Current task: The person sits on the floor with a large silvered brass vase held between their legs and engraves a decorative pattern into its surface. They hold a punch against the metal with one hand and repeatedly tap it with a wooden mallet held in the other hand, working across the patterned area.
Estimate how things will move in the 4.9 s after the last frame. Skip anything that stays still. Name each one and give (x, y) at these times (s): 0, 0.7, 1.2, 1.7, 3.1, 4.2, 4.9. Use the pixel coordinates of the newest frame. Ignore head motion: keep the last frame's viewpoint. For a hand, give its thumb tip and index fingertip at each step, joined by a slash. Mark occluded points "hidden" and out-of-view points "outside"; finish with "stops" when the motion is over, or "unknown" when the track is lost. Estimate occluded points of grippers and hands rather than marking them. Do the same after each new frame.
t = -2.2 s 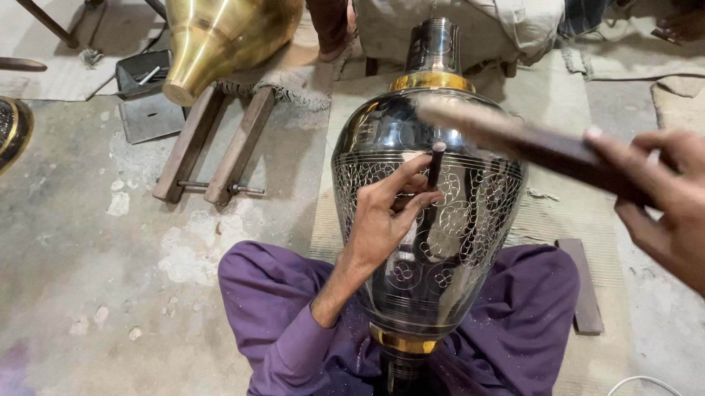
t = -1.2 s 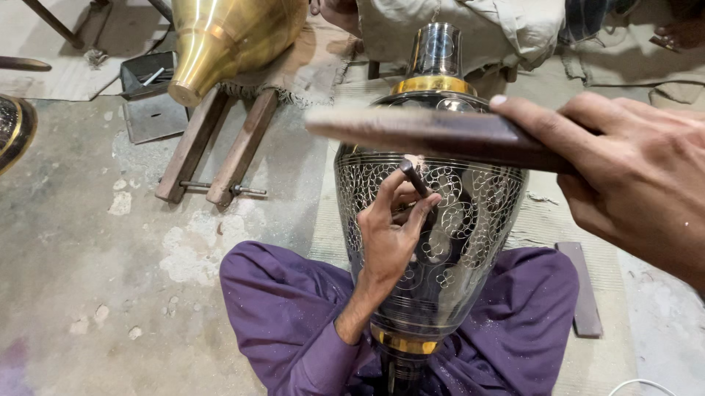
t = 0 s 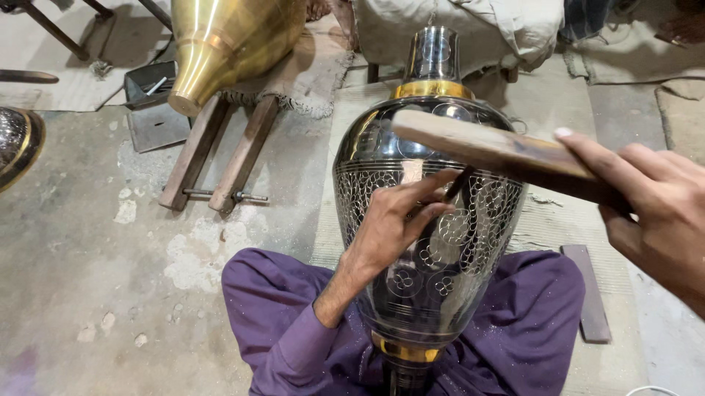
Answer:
long flat wooden mallet: (512, 157) (560, 227) (563, 193) (516, 107) (450, 165) (532, 215) (541, 255)
dark metal punch: (456, 185) (496, 224) (432, 182) (426, 187) (415, 198) (470, 194) (486, 194)
left hand: (448, 205)/(458, 171) (452, 215)/(500, 210) (438, 204)/(433, 166) (435, 208)/(423, 172) (431, 208)/(411, 186) (445, 218)/(477, 175) (461, 215)/(497, 178)
right hand: (607, 197)/(565, 132) (572, 271)/(595, 249) (572, 256)/(604, 202) (605, 183)/(598, 95) (575, 185)/(508, 137) (570, 276)/(577, 224) (541, 313)/(567, 280)

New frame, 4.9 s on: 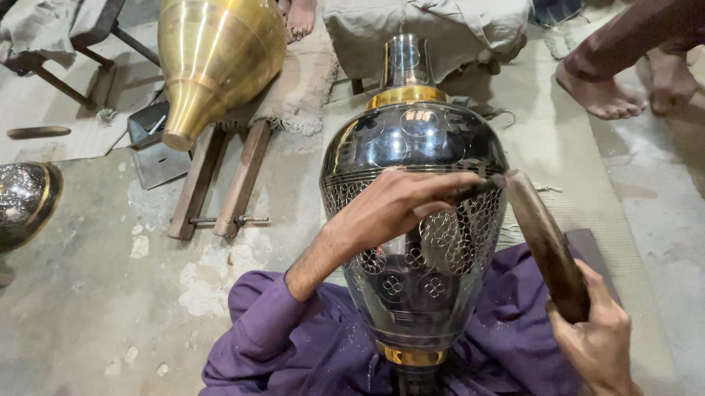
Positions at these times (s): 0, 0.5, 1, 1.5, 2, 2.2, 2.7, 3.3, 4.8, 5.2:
long flat wooden mallet: (548, 244) (554, 248) (555, 234) (549, 194) (558, 159) (639, 107) (533, 104) (532, 84) (523, 225) (600, 216)
dark metal punch: (474, 190) (496, 184) (499, 210) (492, 190) (480, 169) (480, 170) (431, 166) (448, 161) (505, 191) (506, 199)
left hand: (453, 214)/(482, 173) (465, 201)/(498, 170) (468, 214)/(505, 198) (459, 205)/(489, 176) (459, 197)/(475, 152) (456, 198)/(474, 154) (436, 188)/(430, 153) (438, 189)/(445, 152) (465, 204)/(503, 181) (468, 204)/(508, 184)
right hand: (555, 304)/(577, 267) (528, 306)/(544, 297) (523, 287)/(539, 286) (545, 269)/(564, 256) (575, 245)/(598, 209) (571, 210)/(600, 175) (594, 179)/(605, 100) (580, 172)/(587, 102) (530, 284)/(542, 252) (560, 258)/(582, 245)

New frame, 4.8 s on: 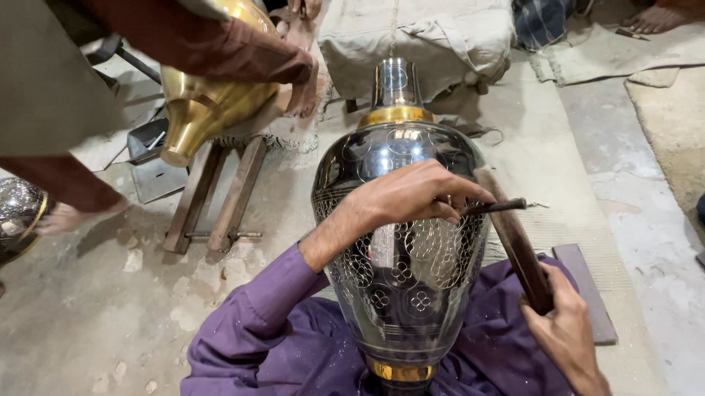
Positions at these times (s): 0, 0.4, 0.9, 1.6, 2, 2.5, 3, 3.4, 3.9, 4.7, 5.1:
long flat wooden mallet: (514, 240) (587, 231) (611, 179) (525, 162) (527, 90) (504, 114) (567, 110) (552, 191) (599, 251) (587, 236) (598, 221)
dark metal punch: (493, 207) (494, 215) (484, 191) (438, 177) (425, 183) (437, 176) (465, 181) (488, 201) (493, 217) (493, 212) (484, 197)
left hand: (455, 219)/(491, 197) (457, 219)/(495, 200) (453, 213)/(477, 179) (437, 201)/(434, 163) (436, 204)/(423, 169) (437, 203)/(433, 167) (447, 207)/(458, 169) (454, 222)/(484, 189) (459, 226)/(494, 203) (459, 225)/(494, 201) (458, 216)/(485, 179)
right hand: (522, 300)/(534, 268) (550, 274)/(571, 260) (560, 243)/(586, 221) (578, 215)/(571, 160) (579, 168)/(580, 96) (578, 175)/(561, 111) (572, 205)/(577, 161) (563, 239)/(578, 208) (539, 277)/(556, 271) (552, 274)/(574, 261) (559, 273)/(584, 255)

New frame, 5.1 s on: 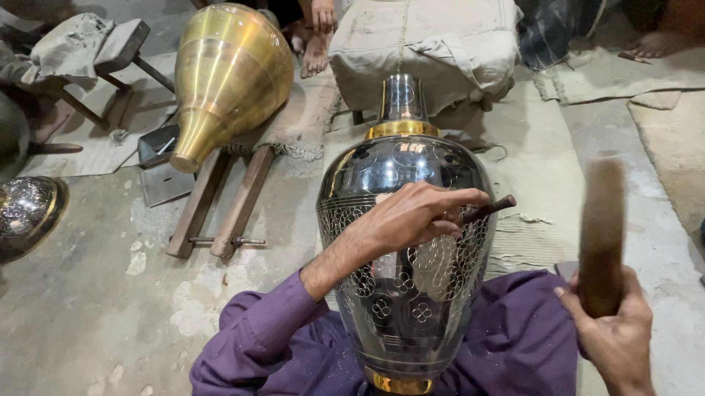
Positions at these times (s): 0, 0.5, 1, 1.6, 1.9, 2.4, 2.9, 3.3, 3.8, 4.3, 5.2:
long flat wooden mallet: (601, 238) (614, 258) (592, 267) (598, 322) (580, 242) (521, 172) (535, 186) (584, 226) (563, 236) (628, 233) (512, 167)
dark metal punch: (487, 210) (501, 231) (499, 235) (465, 181) (469, 186) (462, 186) (478, 197) (490, 220) (488, 207) (490, 216) (466, 189)
left hand: (461, 229)/(488, 192) (466, 237)/(502, 216) (465, 242)/(504, 221) (450, 213)/(465, 171) (449, 215)/(467, 173) (446, 217)/(459, 172) (451, 223)/(477, 186) (454, 231)/(490, 207) (452, 226)/(487, 196) (454, 223)/(488, 202) (443, 216)/(459, 181)
right hand: (561, 290)/(587, 272) (554, 303)/(587, 275) (550, 314)/(571, 289) (519, 330)/(539, 322) (543, 304)/(565, 286) (556, 226)/(576, 193) (566, 249)/(587, 224) (549, 276)/(568, 256) (540, 288)/(560, 282) (549, 275)/(569, 265) (557, 226)/(571, 194)

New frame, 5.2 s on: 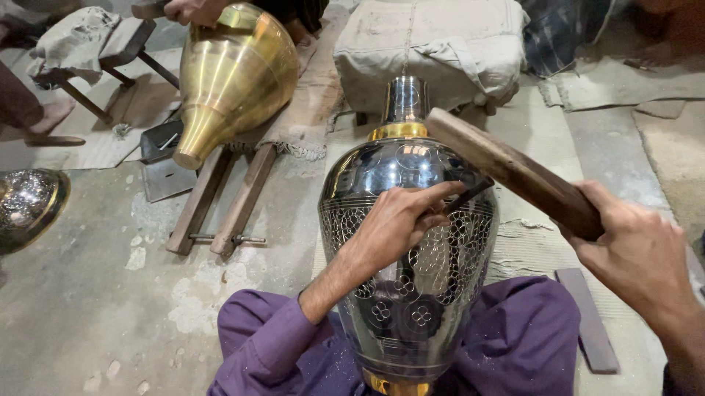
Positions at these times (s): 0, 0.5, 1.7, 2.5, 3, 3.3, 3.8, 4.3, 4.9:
long flat wooden mallet: (514, 173) (508, 180) (484, 155) (490, 129) (564, 111) (524, 158) (595, 198) (557, 234) (589, 240)
dark metal punch: (468, 194) (452, 196) (433, 183) (438, 178) (456, 182) (464, 184) (493, 204) (496, 213) (497, 221)
left hand: (445, 220)/(461, 185) (435, 223)/(449, 187) (434, 207)/(429, 177) (441, 206)/(434, 170) (445, 212)/(452, 168) (446, 216)/(457, 173) (456, 225)/(488, 193) (458, 227)/(498, 201) (456, 226)/(486, 210)
right hand: (558, 233)/(573, 201) (567, 238)/(570, 203) (581, 186)/(548, 141) (570, 155)/(543, 110) (585, 183)/(600, 138) (599, 202)/(588, 159) (577, 251)/(601, 233) (558, 289)/(579, 257) (542, 279)/(566, 269)

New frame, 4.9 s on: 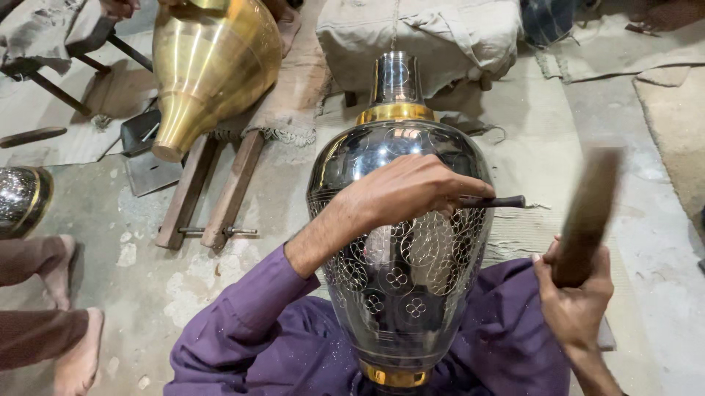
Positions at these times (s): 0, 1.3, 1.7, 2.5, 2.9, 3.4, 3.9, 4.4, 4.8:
long flat wooden mallet: (587, 218) (550, 67) (530, 94) (524, 128) (492, 124) (477, 116) (515, 132) (540, 167) (540, 198)
dark metal punch: (492, 202) (445, 168) (446, 170) (422, 157) (419, 156) (427, 156) (458, 159) (477, 168) (487, 186)
left hand: (451, 209)/(481, 191) (431, 199)/(441, 159) (434, 200)/(441, 158) (427, 181)/(421, 144) (428, 178)/(418, 147) (433, 178)/(425, 144) (440, 189)/(454, 149) (447, 196)/(475, 154) (448, 199)/(484, 175)
right hand: (539, 259)/(563, 247) (551, 161)/(562, 122) (555, 182)/(556, 129) (556, 191)/(572, 127) (571, 156)/(534, 104) (577, 141)/(510, 84) (590, 187)/(560, 121) (576, 235)/(582, 175) (551, 261)/(569, 206)

